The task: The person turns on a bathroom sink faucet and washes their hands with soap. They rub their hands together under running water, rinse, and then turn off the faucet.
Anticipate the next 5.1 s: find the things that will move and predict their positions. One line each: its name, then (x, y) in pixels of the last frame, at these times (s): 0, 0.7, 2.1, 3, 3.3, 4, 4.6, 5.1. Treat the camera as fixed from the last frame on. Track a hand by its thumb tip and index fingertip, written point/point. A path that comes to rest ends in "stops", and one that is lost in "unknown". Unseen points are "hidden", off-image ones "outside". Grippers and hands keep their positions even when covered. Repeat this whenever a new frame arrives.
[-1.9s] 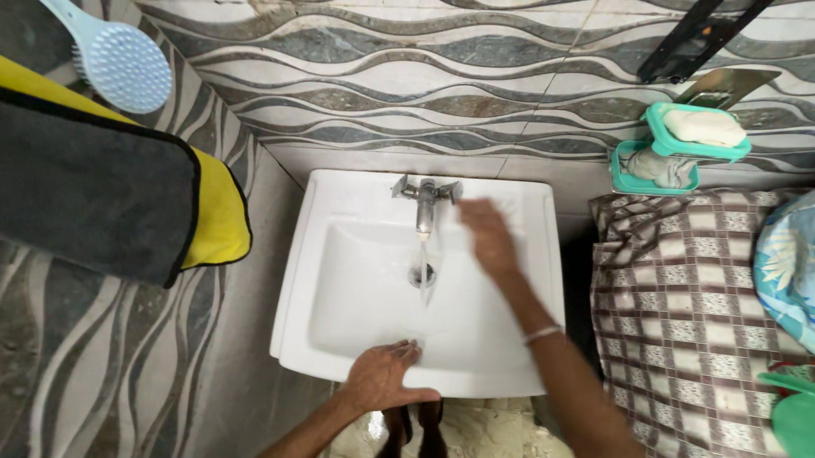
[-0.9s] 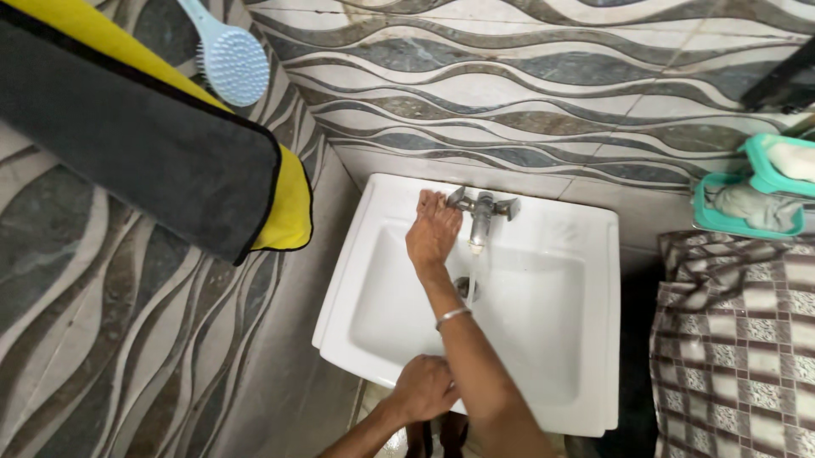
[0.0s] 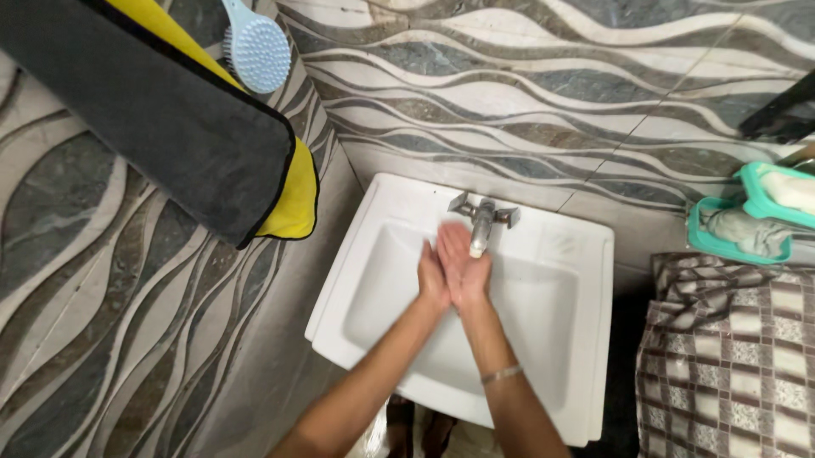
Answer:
brown scrubbing cloth: hidden hidden hidden (460, 291) (460, 291) (470, 305) (466, 295) (552, 277)
left hand: (429, 247)/(453, 240) (426, 258)/(449, 248) (451, 259)/(459, 251) (380, 199)/(362, 180) (450, 238)/(446, 209) (462, 282)/(458, 275) (458, 283)/(468, 278) (389, 305)/(395, 298)
right hand: (478, 245)/(456, 233) (480, 252)/(453, 240) (490, 265)/(475, 253) (515, 259)/(534, 242) (463, 242)/(499, 223) (479, 282)/(482, 280) (467, 292)/(479, 278) (536, 285)/(535, 285)

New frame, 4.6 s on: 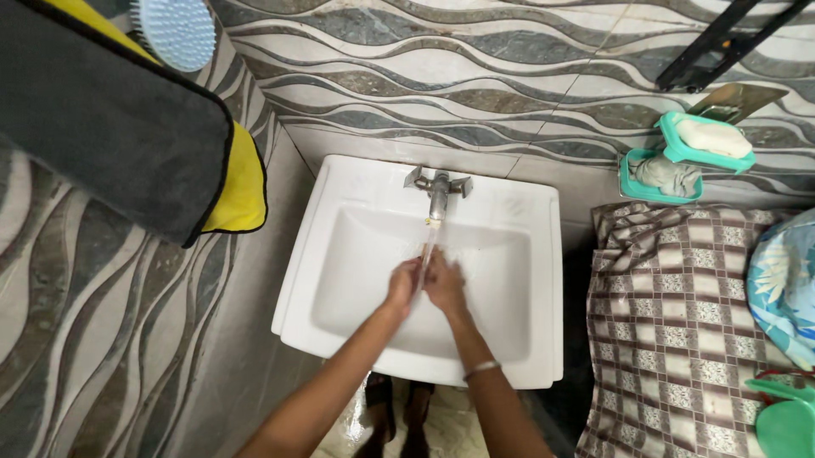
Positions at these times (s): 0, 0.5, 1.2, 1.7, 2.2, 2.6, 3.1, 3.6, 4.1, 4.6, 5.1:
brown scrubbing cloth: (425, 270) (504, 243) (497, 242) (479, 247) (475, 248) (473, 244) (480, 248) (446, 251) (518, 233) (470, 227) (539, 214)
left hand: (418, 263)/(427, 258) (351, 292)/(357, 284) (362, 311)/(351, 297) (364, 312)/(353, 299) (364, 310)/(354, 297) (366, 311)/(357, 298) (364, 314)/(356, 299) (431, 198)/(424, 182) (455, 194)/(453, 176) (453, 186)/(455, 179) (419, 219)/(424, 204)
right hand: (428, 271)/(438, 256) (492, 255)/(491, 255) (490, 258)/(496, 252) (467, 259)/(473, 252) (463, 258)/(476, 249) (494, 241)/(479, 245) (494, 242)/(482, 246) (450, 255)/(458, 262) (511, 252)/(523, 233) (487, 220)/(487, 207) (579, 204)/(577, 202)

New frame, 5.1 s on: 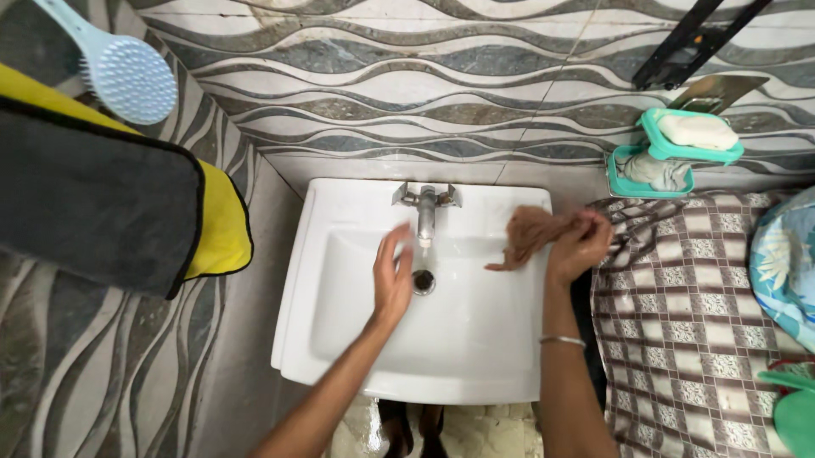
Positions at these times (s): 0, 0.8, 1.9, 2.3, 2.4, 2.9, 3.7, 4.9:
brown scrubbing cloth: (530, 235) (507, 245) (303, 233) (303, 239) (290, 268) (436, 318) (481, 271) (308, 218)
left hand: (410, 247)/(414, 231) (348, 347)/(354, 342) (347, 366)/(347, 357) (350, 363)/(351, 353) (334, 360)/(325, 337) (325, 368)/(301, 332) (327, 360)/(304, 319) (326, 365)/(291, 322)
right hand: (572, 215)/(571, 212) (496, 234)/(505, 209) (320, 248)/(296, 241) (306, 244)/(287, 242) (300, 281)/(273, 284) (432, 317)/(423, 299) (476, 271)/(478, 247) (306, 241)/(300, 221)

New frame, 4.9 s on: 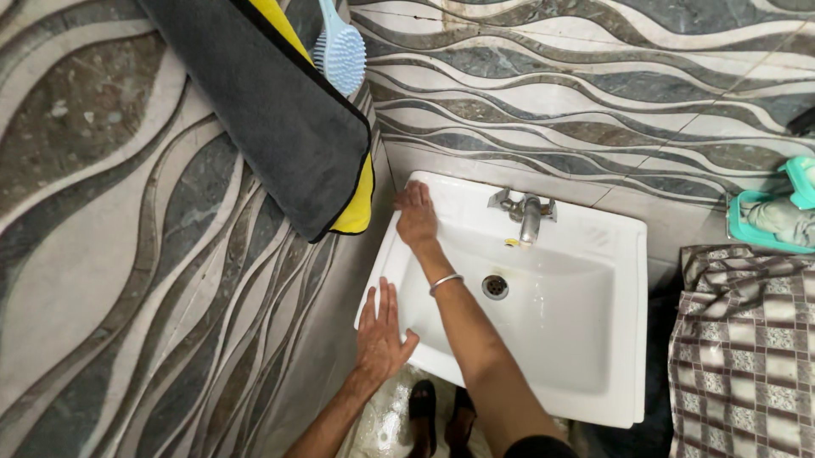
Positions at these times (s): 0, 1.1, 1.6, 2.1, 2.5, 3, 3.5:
brown scrubbing cloth: (407, 197) (496, 325) (510, 335) (560, 346) (582, 412) (610, 402) (593, 365)
green liquid soap pump bottle: hidden hidden outside outside outside (657, 360) (616, 312)
left hand: (410, 335)/(387, 287) (450, 313)/(445, 279) (522, 348)/(501, 343) (563, 328)/(551, 324) (582, 387)/(578, 376) (619, 376)/(586, 346) (602, 335)/(575, 322)
right hand: (401, 218)/(399, 198) (493, 331)/(493, 331) outside outside outside (642, 343)/(701, 308) (616, 298)/(643, 277)

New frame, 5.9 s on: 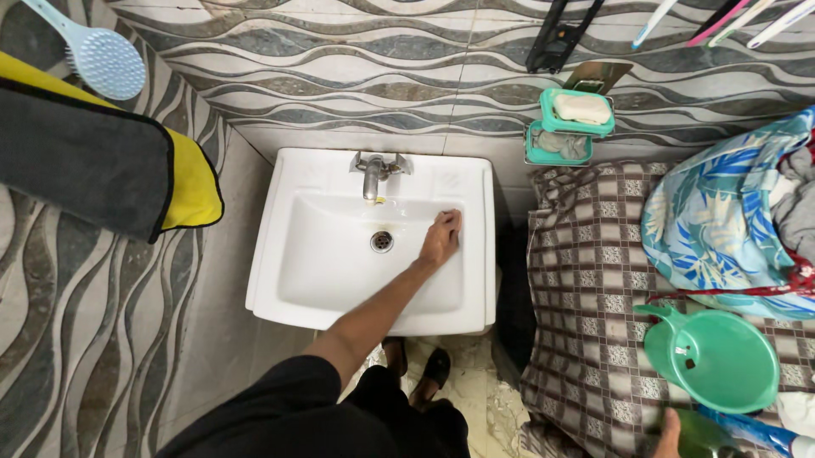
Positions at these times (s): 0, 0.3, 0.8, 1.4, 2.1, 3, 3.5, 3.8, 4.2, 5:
brown scrubbing cloth: (451, 221) (421, 227) (418, 257) (424, 223) (433, 224) (416, 225) (420, 224) (366, 228) (429, 235) (453, 243)
green liquid soap pump bottle: (700, 435) (695, 431) (686, 425) (686, 425) (686, 425) (686, 425) (686, 425) hidden hidden hidden
left hand: (445, 242)/(449, 240) (436, 231)/(436, 233) (417, 254)/(423, 245) (328, 282)/(329, 276) (325, 282)/(326, 279) (329, 286)/(330, 283) (326, 289)/(328, 286) (324, 291)/(326, 289) (327, 293)/(327, 289) (369, 283)/(363, 255)

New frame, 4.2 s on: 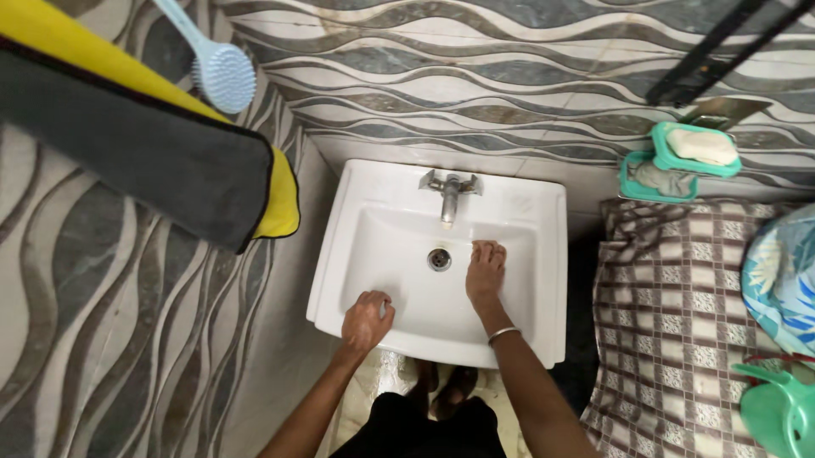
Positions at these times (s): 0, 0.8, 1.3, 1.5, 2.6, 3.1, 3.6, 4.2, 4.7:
brown scrubbing cloth: (486, 248) (515, 260) (405, 244) (455, 285) (433, 169) (452, 174) (445, 179) (419, 219) (425, 182)
left hand: (387, 304)/(385, 300) (421, 294)/(416, 264) (382, 298)/(364, 262) (379, 291)/(367, 265) (438, 211)/(446, 218) (417, 199)/(420, 178) (439, 181)/(445, 177) (417, 217)/(414, 205) (423, 190)/(414, 179)
right hand: (471, 263)/(477, 244) (498, 282)/(506, 268) (403, 247)/(388, 246) (451, 283)/(453, 284) (434, 176)/(427, 166) (436, 204)/(436, 177) (440, 191)/(447, 154) (433, 266)/(449, 230) (473, 277)/(471, 262)

